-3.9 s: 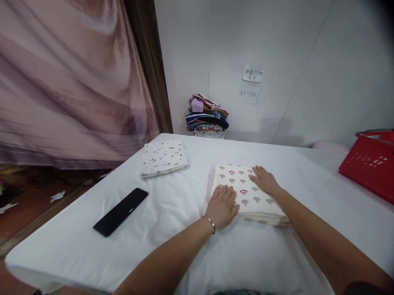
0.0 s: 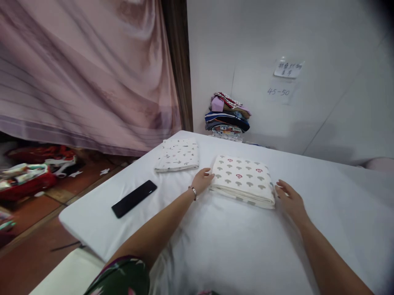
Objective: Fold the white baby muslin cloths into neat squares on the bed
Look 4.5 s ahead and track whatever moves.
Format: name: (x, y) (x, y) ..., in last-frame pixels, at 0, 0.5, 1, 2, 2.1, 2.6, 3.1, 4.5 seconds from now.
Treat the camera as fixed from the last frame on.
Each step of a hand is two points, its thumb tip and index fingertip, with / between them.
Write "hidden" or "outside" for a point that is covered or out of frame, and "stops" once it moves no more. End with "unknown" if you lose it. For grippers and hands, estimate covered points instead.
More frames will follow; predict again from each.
left hand: (213, 175)/(211, 170) (221, 188)/(225, 181) (223, 182)/(224, 183) (232, 189)/(236, 190) (236, 192)/(238, 195) (242, 197)/(243, 194) (242, 193)/(242, 193) (229, 188)/(239, 183)
right hand: (277, 187)/(278, 181) (264, 203)/(262, 189) (266, 201)/(261, 194) (262, 198)/(256, 194) (262, 197)/(256, 194) (262, 197)/(257, 193) (258, 202)/(255, 193) (258, 199)/(254, 190)

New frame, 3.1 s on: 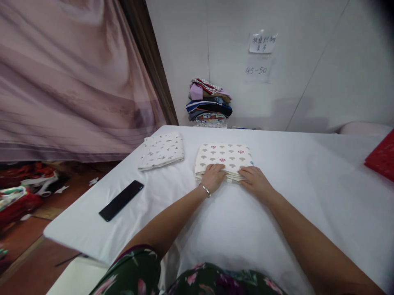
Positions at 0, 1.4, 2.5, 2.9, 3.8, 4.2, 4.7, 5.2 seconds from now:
left hand: (226, 176)/(226, 176) (214, 174)/(222, 168) (203, 175)/(210, 169) (203, 175)/(209, 171) (205, 176)/(213, 169) (209, 180)/(217, 175) (211, 179)/(217, 176) (212, 182)/(217, 176)
right hand: (240, 181)/(237, 174) (240, 178)/(236, 171) (243, 179)/(239, 179) (234, 178)/(228, 173) (229, 180)/(223, 175) (230, 167)/(229, 161) (233, 155)/(237, 149) (238, 152)/(241, 147)

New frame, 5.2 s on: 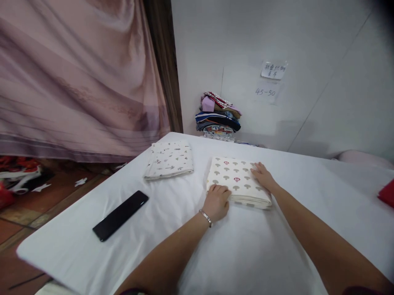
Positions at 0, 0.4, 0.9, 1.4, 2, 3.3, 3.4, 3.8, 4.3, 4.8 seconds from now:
white mushroom-print muslin cloth: (238, 180) (238, 180) (256, 193) (256, 198) (256, 196) (255, 197) (255, 197) (262, 197) (258, 195) (251, 200)
left hand: (227, 201)/(234, 195) (207, 179)/(206, 175) (226, 193)/(225, 200) (226, 194)/(228, 193) (228, 196)/(229, 190) (238, 206)/(241, 201) (236, 204)/(240, 199) (233, 190)/(224, 184) (228, 176)/(217, 168) (228, 183)/(224, 173)
right hand: (252, 170)/(254, 165) (263, 182)/(271, 178) (281, 193)/(283, 184) (265, 185)/(265, 174) (248, 181)/(249, 174) (263, 176)/(264, 169) (266, 175)/(268, 168) (286, 190)/(289, 190) (282, 203)/(276, 202) (272, 226)/(261, 218)

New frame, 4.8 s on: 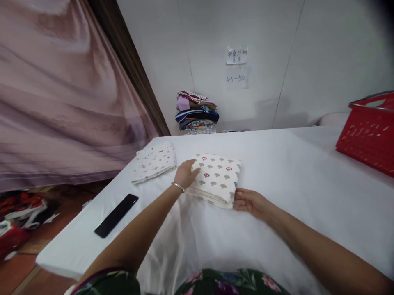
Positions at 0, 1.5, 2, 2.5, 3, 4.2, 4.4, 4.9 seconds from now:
white mushroom-print muslin cloth: (214, 178) (208, 186) (209, 186) (210, 185) (209, 185) (209, 181) (209, 181) (214, 181)
left hand: (200, 170)/(197, 162) (230, 209)/(230, 205) (195, 193)/(198, 187) (178, 191)/(180, 190) (177, 183)/(179, 182) (185, 186)/(190, 182) (185, 185)/(190, 183) (185, 185)/(182, 178)
right hand: (237, 193)/(231, 191) (226, 199)/(230, 204) (228, 202)/(231, 203) (228, 202)/(232, 204) (228, 202)/(232, 204) (219, 199)/(218, 184) (219, 204)/(218, 189) (234, 165)/(242, 159)

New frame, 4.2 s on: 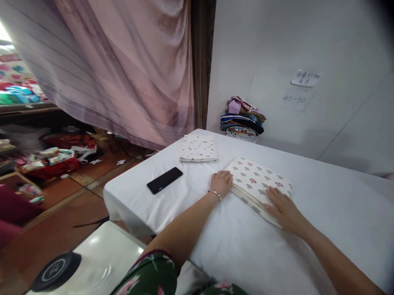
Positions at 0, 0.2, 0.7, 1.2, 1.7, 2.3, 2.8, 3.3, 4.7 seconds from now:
white mushroom-print muslin cloth: (257, 184) (257, 184) (256, 187) (257, 188) (257, 188) (290, 198) (292, 195) (288, 201) (264, 197)
left hand: (231, 179)/(234, 177) (230, 177)/(233, 178) (228, 178)/(224, 171) (227, 178)/(225, 170) (227, 178)/(224, 170) (229, 181)/(228, 170) (265, 212)/(283, 202) (250, 185)/(263, 184) (244, 190)/(239, 178)
right hand: (267, 205)/(265, 191) (264, 211)/(262, 196) (283, 180)/(290, 178) (275, 174)/(277, 178) (256, 167)/(257, 167) (305, 190)/(307, 198) (319, 208)/(315, 211) (306, 221)/(300, 218) (272, 182)/(272, 172)

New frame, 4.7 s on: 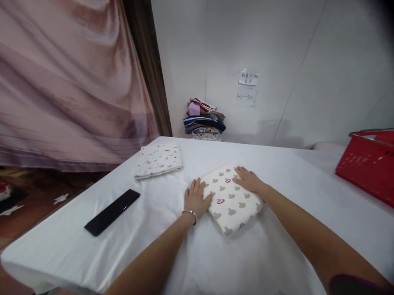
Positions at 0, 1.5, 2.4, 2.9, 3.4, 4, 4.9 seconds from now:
white mushroom-print muslin cloth: (230, 197) (235, 200) (238, 201) (235, 215) stops
left hand: (210, 195)/(205, 184) (210, 196)/(205, 184) (228, 241)/(232, 214) (191, 244)/(210, 227) (218, 235)/(213, 208) (223, 211)/(215, 192) (202, 197)/(196, 191)

